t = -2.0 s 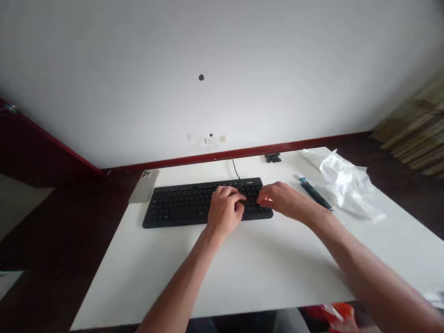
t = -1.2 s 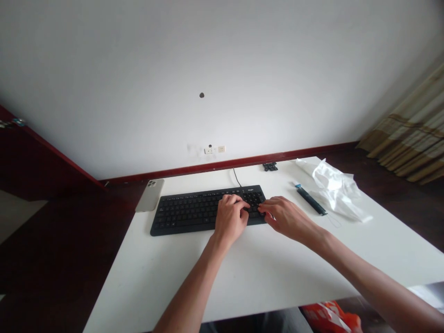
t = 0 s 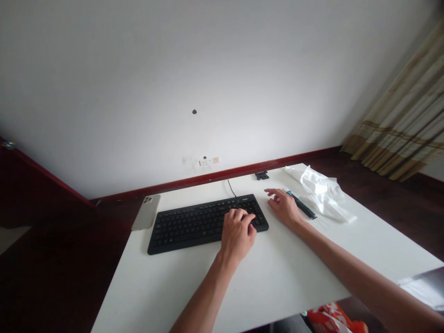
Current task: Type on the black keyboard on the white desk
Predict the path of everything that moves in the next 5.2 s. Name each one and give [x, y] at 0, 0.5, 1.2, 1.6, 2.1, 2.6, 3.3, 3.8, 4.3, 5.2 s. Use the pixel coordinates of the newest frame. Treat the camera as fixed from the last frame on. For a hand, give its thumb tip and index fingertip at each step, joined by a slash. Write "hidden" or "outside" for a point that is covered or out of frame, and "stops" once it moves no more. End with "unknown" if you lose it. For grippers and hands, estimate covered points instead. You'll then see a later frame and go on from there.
small black keycap: hidden [257, 178] [257, 188] [255, 192] [256, 195] [241, 209] [244, 214] stops
left hand: [250, 226]/[257, 217] [255, 230]/[261, 219] [240, 216]/[245, 202] [233, 213]/[236, 198] [232, 212]/[235, 199] [232, 213]/[236, 201] [232, 213]/[237, 204] [234, 217]/[243, 213] stops
right hand: [272, 200]/[265, 192] [262, 185]/[259, 175] [261, 189]/[258, 184] [258, 191]/[254, 187] [259, 194]/[258, 195] [246, 210]/[241, 208] [247, 214]/[244, 215] [247, 214]/[246, 220] [248, 212]/[244, 215] [249, 218]/[249, 227]

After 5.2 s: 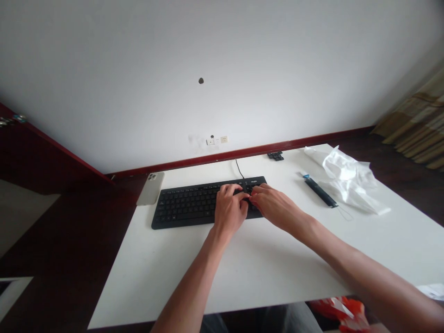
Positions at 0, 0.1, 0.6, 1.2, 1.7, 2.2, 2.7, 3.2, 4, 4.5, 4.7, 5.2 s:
small black keycap: hidden hidden hidden hidden hidden [278, 159] [277, 159] [279, 174] [279, 181] [280, 182] [281, 182] [256, 194]
right hand: [257, 201]/[256, 211] [258, 200]/[255, 208] [259, 199]/[257, 208] [278, 170]/[276, 159] [278, 167]/[282, 155] [277, 166]/[280, 157] [278, 166]/[279, 159] [282, 179]/[279, 173] [283, 187]/[273, 177] [284, 185]/[278, 182] [285, 183]/[281, 180] [261, 197]/[255, 194]

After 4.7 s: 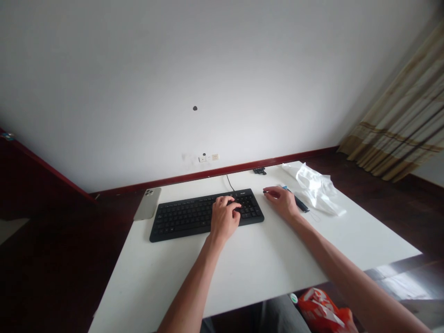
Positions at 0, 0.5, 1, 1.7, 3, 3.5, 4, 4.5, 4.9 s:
small black keycap: [265, 192] [245, 203] [243, 206] [244, 206] [243, 204] [242, 204] hidden hidden hidden
left hand: [233, 212]/[241, 207] [231, 211]/[240, 206] [232, 211]/[240, 207] [232, 211]/[240, 207] [232, 210]/[240, 206] [236, 212]/[244, 206] [248, 217]/[254, 208] [251, 221]/[256, 210] [251, 220]/[257, 210]
right hand: [268, 194]/[265, 191] [249, 206]/[244, 204] [250, 205]/[243, 207] [249, 205]/[243, 208] [247, 205]/[245, 205] [247, 207]/[241, 203] [267, 181]/[264, 178] [267, 176]/[265, 171] [267, 176]/[264, 174]

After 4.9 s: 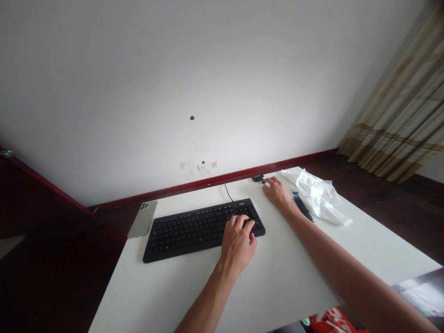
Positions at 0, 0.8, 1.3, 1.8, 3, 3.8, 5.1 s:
small black keycap: [264, 182] [261, 203] [256, 207] [249, 216] [249, 215] [249, 218] hidden
left hand: [251, 234]/[256, 222] [250, 234]/[256, 223] [251, 233]/[256, 223] [233, 222]/[239, 214] [234, 222]/[240, 216] [235, 224]/[241, 217] [260, 235]/[259, 221]
right hand: [266, 184]/[263, 182] [262, 201]/[260, 203] [258, 207]/[256, 206] [251, 215]/[248, 216] [254, 215]/[249, 216] [256, 219]/[250, 221] [264, 176]/[257, 175]

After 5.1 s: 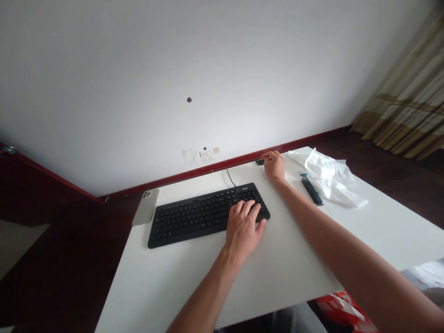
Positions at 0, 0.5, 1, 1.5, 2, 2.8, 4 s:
small black keycap: hidden [260, 163] [259, 164] [253, 176] [255, 180] [247, 181] [241, 200]
left hand: [264, 219]/[262, 205] [263, 218]/[263, 207] [249, 209]/[250, 205] [213, 198]/[214, 186] [214, 200]/[217, 190] [279, 231]/[279, 212] [287, 240]/[292, 240]
right hand: [269, 158]/[261, 158] [267, 161]/[259, 161] [264, 162]/[258, 163] [258, 176]/[253, 176] [256, 179]/[254, 180] [251, 184]/[245, 180] [244, 196]/[241, 202]

